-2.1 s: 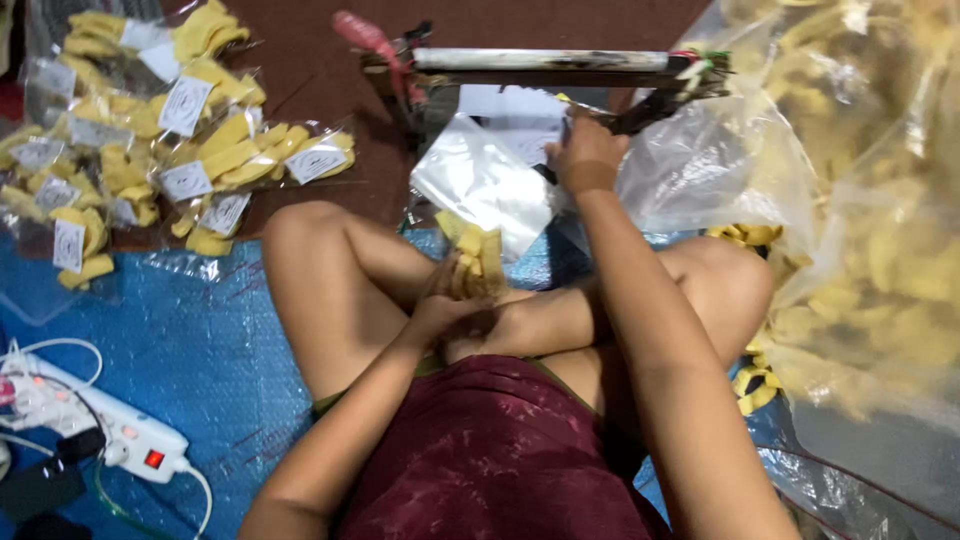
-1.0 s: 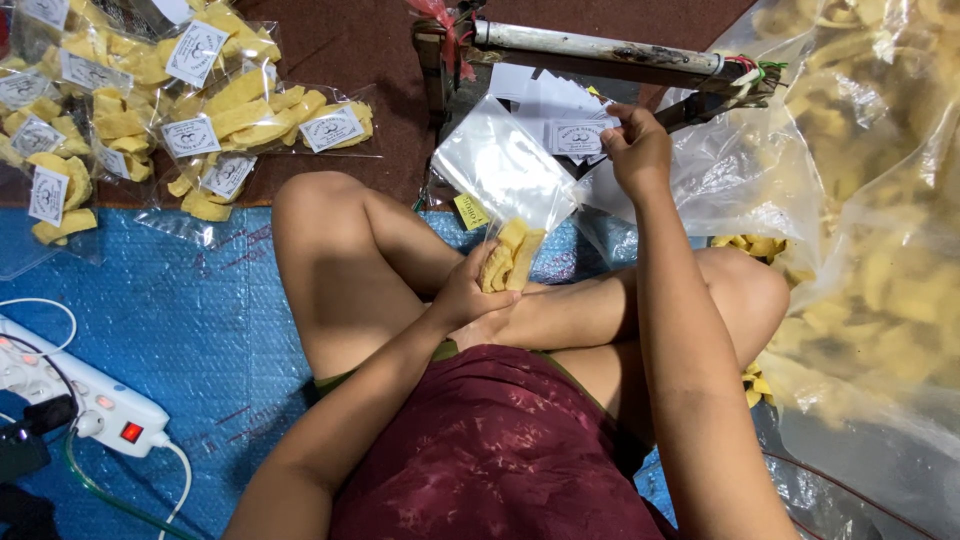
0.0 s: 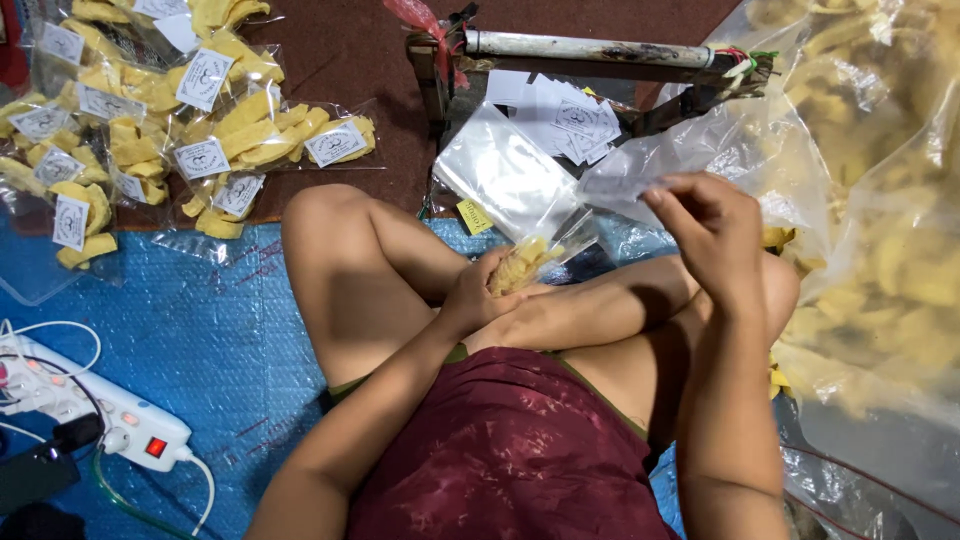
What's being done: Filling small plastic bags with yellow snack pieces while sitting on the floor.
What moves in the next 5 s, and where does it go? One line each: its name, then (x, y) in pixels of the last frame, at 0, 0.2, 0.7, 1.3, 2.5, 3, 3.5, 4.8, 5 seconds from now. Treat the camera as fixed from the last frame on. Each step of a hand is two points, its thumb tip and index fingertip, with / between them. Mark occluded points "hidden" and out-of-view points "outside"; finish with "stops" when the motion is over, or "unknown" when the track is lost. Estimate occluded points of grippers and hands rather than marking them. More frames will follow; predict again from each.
clear bag of yellow snacks: (522, 264) (526, 271) (525, 276) (431, 224) (551, 385) (562, 400) (553, 436) (551, 283) (567, 275)
white printed paper label: (615, 187) (593, 242) (511, 291) (422, 242) (509, 359) (520, 408) hidden hidden hidden
left hand: (527, 300)/(512, 250) (520, 301)/(514, 250) (518, 323)/(508, 259) (447, 261)/(428, 221) (472, 413)/(502, 396) (483, 515)/(511, 505) (489, 475)/(493, 468) (505, 257)/(526, 252) (518, 263)/(538, 242)
right hand: (649, 193)/(654, 184) (649, 248)/(623, 233) (564, 253)/(555, 231) (526, 193)/(525, 190) (640, 400)/(639, 400) unknown

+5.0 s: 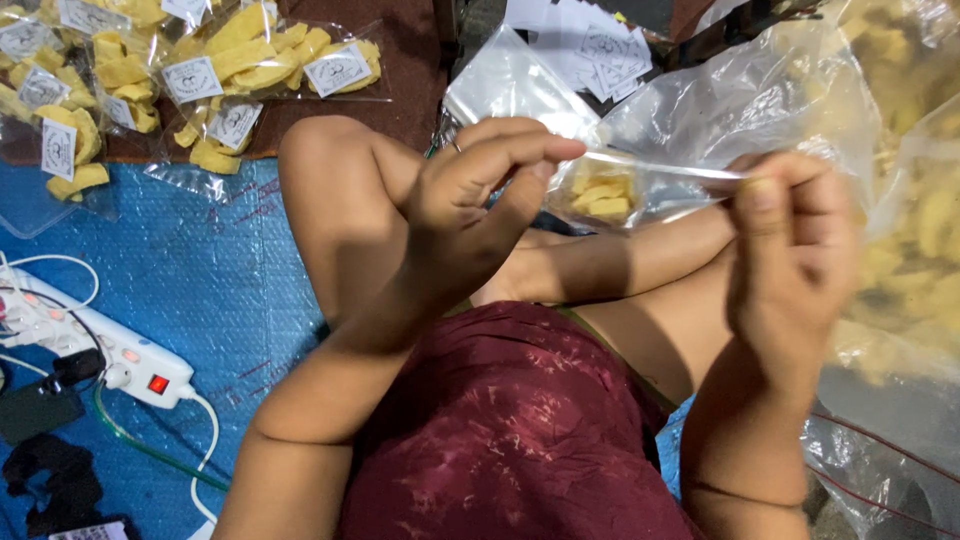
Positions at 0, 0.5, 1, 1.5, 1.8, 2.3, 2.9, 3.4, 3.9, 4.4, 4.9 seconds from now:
clear bag of yellow snacks: (603, 192) (684, 113) (634, 138) (607, 148) (604, 153) (639, 184) (627, 225) (617, 182) (594, 93) (601, 64) (600, 58)
white printed paper label: hidden (662, 164) (627, 182) (601, 180) (605, 196) (613, 222) (622, 256) (619, 218) (595, 118) (603, 90) (601, 82)
left hand: (549, 170)/(574, 146) (630, 15)/(609, 45) (607, 62)/(583, 25) (578, 101)/(558, 103) (577, 121)/(554, 128) (574, 134)/(585, 91) (579, 158)/(579, 171) (582, 138)/(579, 141) (575, 6)/(574, 5) outside outside
right hand: (767, 176)/(760, 182) (951, 84)/(899, 84) (857, 56)/(845, 77) (762, 102)/(754, 112) (742, 144)/(748, 141) (747, 191)/(751, 189) (790, 184)/(796, 185) (768, 138)/(757, 151) (697, 18)/(693, 28) outside/(695, 1) outside

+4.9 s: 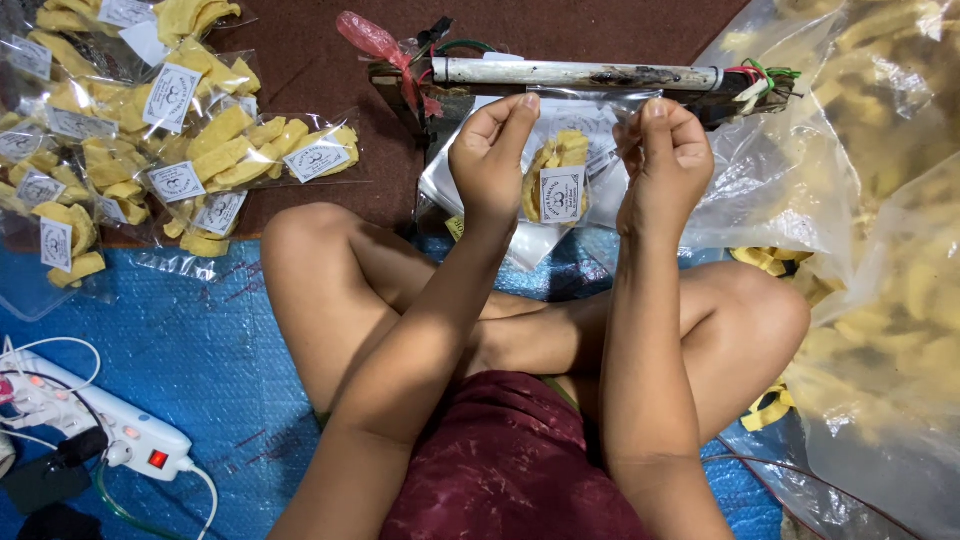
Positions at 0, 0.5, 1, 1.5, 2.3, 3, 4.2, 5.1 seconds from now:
clear bag of yellow snacks: (558, 172) (560, 173) (539, 189) (542, 287) (528, 311) (558, 343) (391, 191) (134, 130)
white printed paper label: (561, 195) (563, 196) (539, 218) (538, 262) (535, 355) hidden (388, 174) (102, 117)
left hand: (531, 103)/(530, 95) (530, 104)/(529, 96) (514, 141)/(515, 142) (552, 323)/(541, 315) (444, 400)/(447, 297) (520, 439)/(543, 369) (382, 286)/(360, 231) (477, 237)/(469, 238)
right hand: (654, 105)/(651, 114) (657, 103)/(650, 109) (638, 138)/(637, 135) (609, 315)/(621, 288) (595, 407)/(600, 295) (589, 425)/(581, 342) (552, 317)/(555, 291) (498, 256)/(507, 229)

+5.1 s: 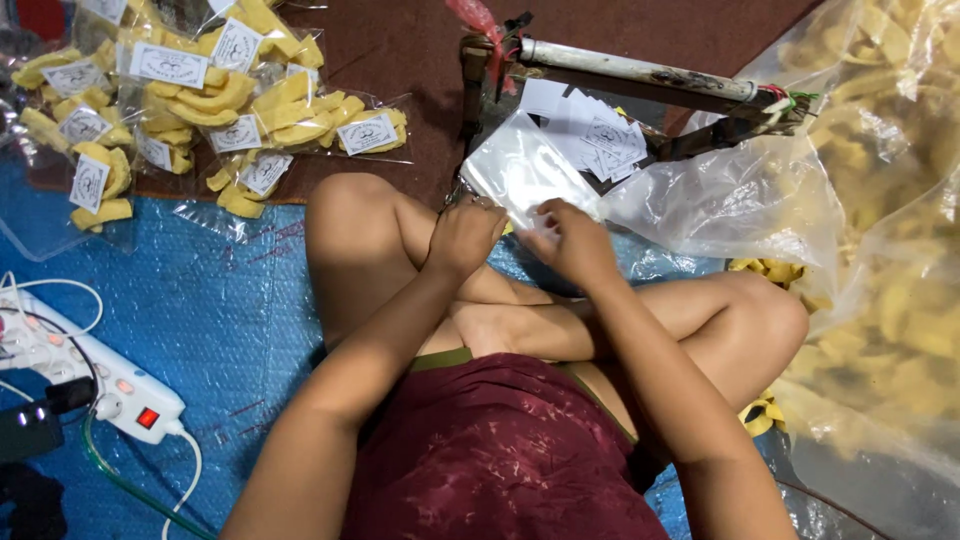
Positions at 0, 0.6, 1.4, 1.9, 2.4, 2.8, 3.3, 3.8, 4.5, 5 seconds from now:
small clear plastic bag: (522, 177) (535, 173) (527, 182) (522, 253) (567, 310) (574, 327) (606, 357) (660, 374) (680, 395) (715, 434)
yellow snack strip: hidden hidden hidden hidden hidden hidden hidden (868, 391) (690, 402) (644, 426)
left hand: (506, 222)/(496, 225) (517, 219)/(517, 219) (516, 223)/(504, 221) (512, 249)/(518, 228) (564, 315)/(554, 294) (565, 333)/(569, 304) (573, 355)/(564, 343) (613, 366)/(614, 360) (645, 408)/(642, 384) (646, 454)/(646, 430)
right hand: (529, 236)/(540, 213) (535, 221)/(536, 202) (552, 211)/(554, 191) (589, 235)/(571, 198) (579, 327)/(596, 301) (591, 343)/(603, 347) (778, 369)/(788, 369) (899, 421)/(902, 412) (724, 419)/(737, 398) (709, 435)/(712, 425)

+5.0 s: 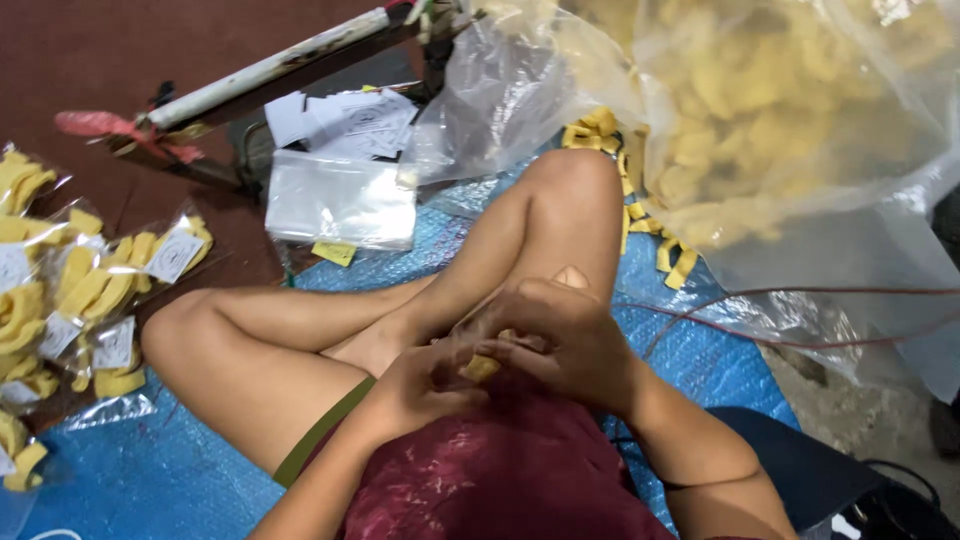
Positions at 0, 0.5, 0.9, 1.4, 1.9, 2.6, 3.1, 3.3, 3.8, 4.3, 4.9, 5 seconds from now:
small clear plastic bag: (483, 348) (457, 319) (497, 330) (506, 334) (490, 359) (470, 303) (492, 300) (489, 302) (459, 333) (479, 349) (474, 339) (454, 344)
yellow snack strip: (480, 364) (473, 322) (497, 331) (498, 348) (500, 365) hidden hidden hidden hidden hidden hidden hidden
yellow snack strip: hidden hidden (686, 219) (505, 332) (475, 350) hidden hidden hidden hidden hidden hidden hidden
curved yellow snack strip: hidden hidden hidden hidden (666, 253) (700, 234) (518, 283) (541, 296) (462, 340) (488, 341) (494, 312) (455, 309)
left hand: (492, 388)/(484, 366) (463, 370)/(452, 301) (515, 369)/(497, 293) (511, 366)/(517, 309) (501, 413)/(494, 337) (462, 337)/(464, 287) (477, 345)/(464, 286) (474, 343)/(464, 287) (482, 358)/(484, 313) (482, 390)/(498, 316) (484, 388)/(487, 339) (468, 401)/(470, 347)
right hand: (479, 351)/(482, 340) (616, 254)/(623, 233) (724, 227)/(722, 216) (548, 323)/(535, 306) (654, 256)/(672, 253) (695, 281)/(699, 265) (561, 327)/(539, 283) (606, 301)/(563, 268) (483, 312)/(470, 315) (503, 349)/(505, 318) (491, 295)/(470, 292) (595, 208)/(573, 198)

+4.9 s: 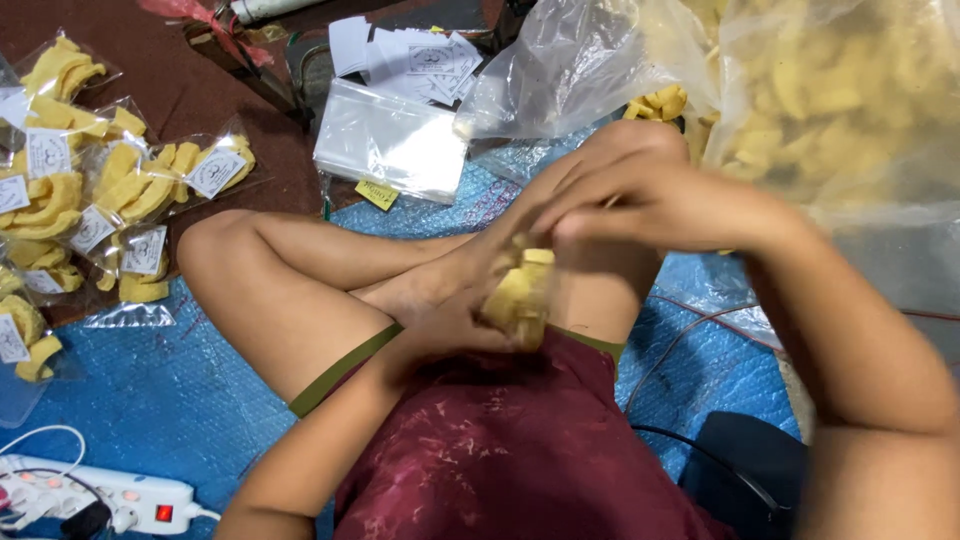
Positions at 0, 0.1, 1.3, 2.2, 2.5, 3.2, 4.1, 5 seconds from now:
small clear plastic bag: (522, 293) (492, 299) (448, 272) (423, 275) (476, 257) (458, 236) (403, 232) (337, 219)
curved yellow snack strip: (535, 274) (498, 265) hidden hidden hidden hidden hidden hidden
yellow snack piece: hidden hidden hidden (651, 149) (765, 71) (506, 198) (389, 217) hidden
left hand: (516, 347)/(523, 302) (499, 357)/(506, 306) (470, 332)/(455, 291) (451, 327)/(417, 267) (480, 304)/(465, 240) (431, 279)/(445, 204) (416, 260)/(414, 200) (345, 237)/(333, 203)
right hand: (566, 240)/(540, 237) (679, 173)/(654, 161) (694, 275)/(720, 261) (642, 159)/(656, 148) (760, 113)/(754, 126) (518, 214)/(527, 183) (411, 189)/(422, 177) (441, 74)/(440, 46)

